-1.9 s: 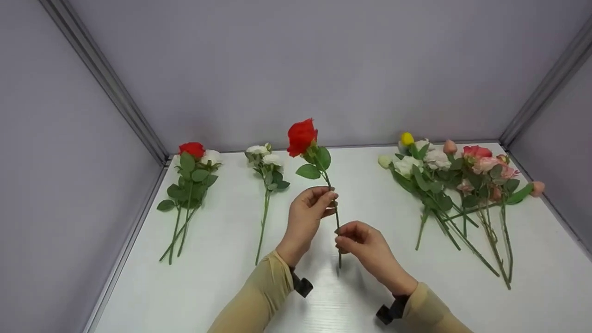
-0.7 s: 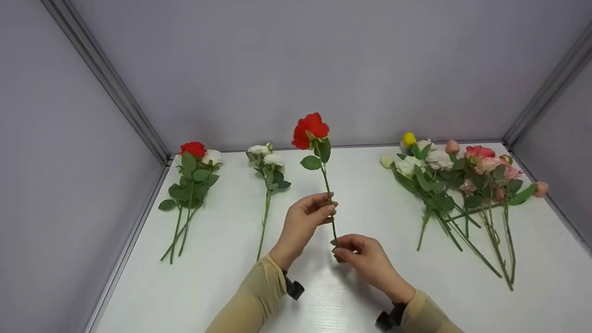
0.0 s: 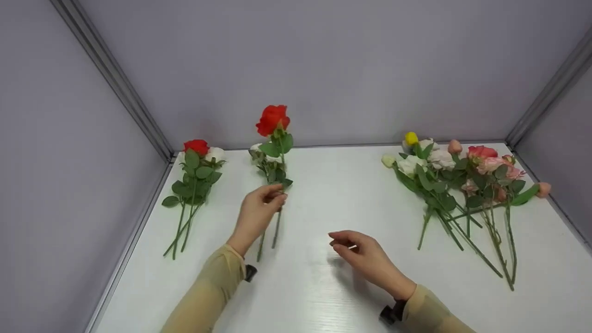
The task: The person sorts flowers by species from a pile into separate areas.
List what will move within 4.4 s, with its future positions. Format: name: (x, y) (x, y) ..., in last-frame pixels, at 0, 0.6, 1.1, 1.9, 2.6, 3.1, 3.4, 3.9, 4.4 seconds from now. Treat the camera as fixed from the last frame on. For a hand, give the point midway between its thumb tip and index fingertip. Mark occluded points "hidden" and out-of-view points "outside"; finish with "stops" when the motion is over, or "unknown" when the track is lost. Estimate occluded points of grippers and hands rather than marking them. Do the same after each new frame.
red rose: (282, 160) (207, 180) (214, 187) (220, 189) stops
pale pink flower spray: (488, 202) (488, 202) (488, 202) (488, 202) (488, 202) (488, 202) (489, 200) (483, 194) (433, 178)
left hand: (286, 190) (204, 200) (208, 203) (213, 207) (321, 219) (401, 290) (418, 306) (414, 299) (375, 237)
right hand: (331, 239) (289, 245) (290, 254) (300, 252) (430, 205) (495, 222) (494, 237) (493, 231) (434, 212)

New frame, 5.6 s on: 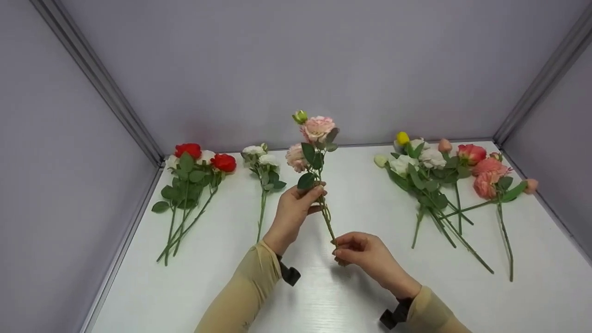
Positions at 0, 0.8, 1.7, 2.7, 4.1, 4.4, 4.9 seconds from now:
pale pink flower spray: (318, 176) (323, 174) (303, 171) (273, 193) stops
left hand: (325, 185) (327, 200) (305, 196) (265, 205) (431, 291) (431, 298) (414, 287)
right hand: (334, 244) (334, 246) (335, 242) (351, 239) unknown

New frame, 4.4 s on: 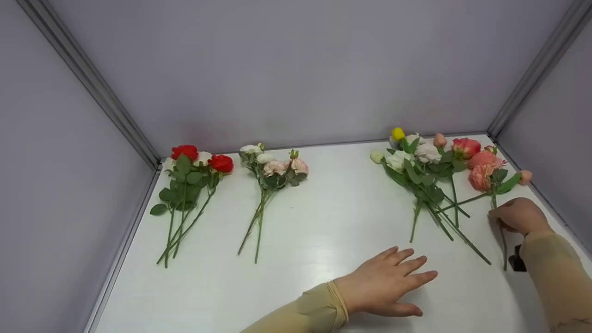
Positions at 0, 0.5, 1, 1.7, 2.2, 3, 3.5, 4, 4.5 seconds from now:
coral pink flower spray: (494, 191) (499, 186) (456, 172) (368, 170) (363, 176) (377, 179) (374, 180) (306, 171) (281, 181)
left hand: (430, 291) (413, 280) (380, 252) (360, 240) (364, 248) (362, 252) (361, 244) (308, 222) (286, 219)
right hand: (489, 215) (492, 203) (450, 186) (364, 195) (362, 199) (366, 196) (362, 198) (358, 205) (359, 211)

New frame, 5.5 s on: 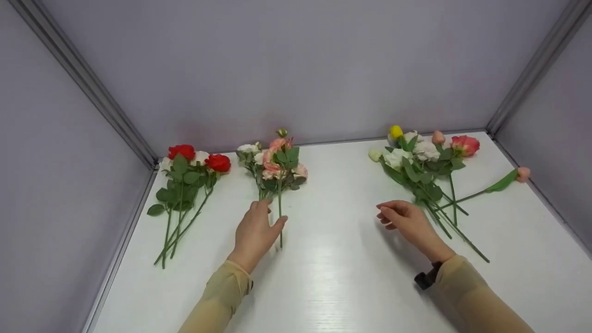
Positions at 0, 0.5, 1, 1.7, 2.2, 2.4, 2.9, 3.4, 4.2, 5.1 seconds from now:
white rose: (426, 196) (426, 196) (427, 199) (399, 167) (372, 174) (361, 178) (355, 182) (357, 181) (359, 182) (193, 182)
left hand: (283, 208) (365, 252) (407, 286) (376, 242) (364, 233) (362, 238) (360, 243) (360, 245) (357, 238) (199, 218)
right hand: (380, 206) (437, 189) (437, 210) (399, 189) (365, 196) (357, 200) (353, 203) (356, 203) (355, 204) (271, 234)

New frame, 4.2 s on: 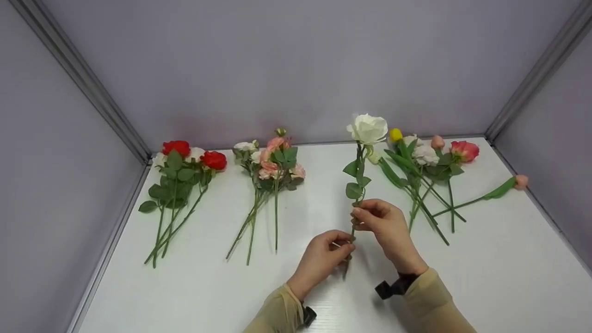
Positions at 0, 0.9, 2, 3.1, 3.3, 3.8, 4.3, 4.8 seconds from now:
white rose: (359, 186) (188, 180) (192, 193) stops
deep pink rose: (450, 178) (450, 178) (450, 178) (450, 178) (450, 179) (448, 177) (403, 169) (327, 191)
left hand: (354, 242) (192, 217) (209, 208) (386, 283) (394, 293) (390, 285) (355, 224) (329, 195)
right hand: (354, 208) (267, 236) (322, 202) (428, 192) (426, 193) (431, 188) (392, 192) (331, 231)

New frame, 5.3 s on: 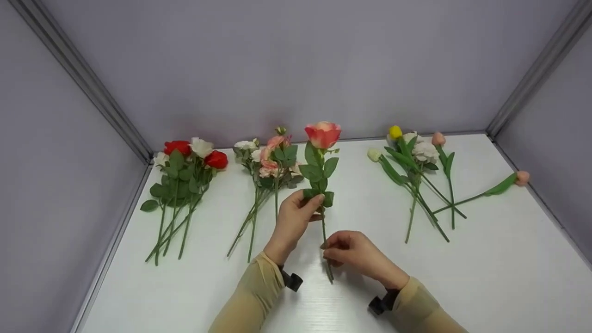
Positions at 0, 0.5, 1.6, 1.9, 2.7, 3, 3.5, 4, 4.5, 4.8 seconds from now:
deep pink rose: (322, 190) (320, 191) (326, 190) (313, 184) (176, 189) (177, 193) stops
left hand: (323, 194) (322, 196) (327, 210) (314, 203) (181, 200) (182, 204) (182, 189) (297, 201) (397, 294) (408, 308)
right hand: (324, 248) (322, 256) (323, 252) (317, 248) (261, 248) (258, 259) (312, 222) (413, 180) (454, 191) (453, 196)

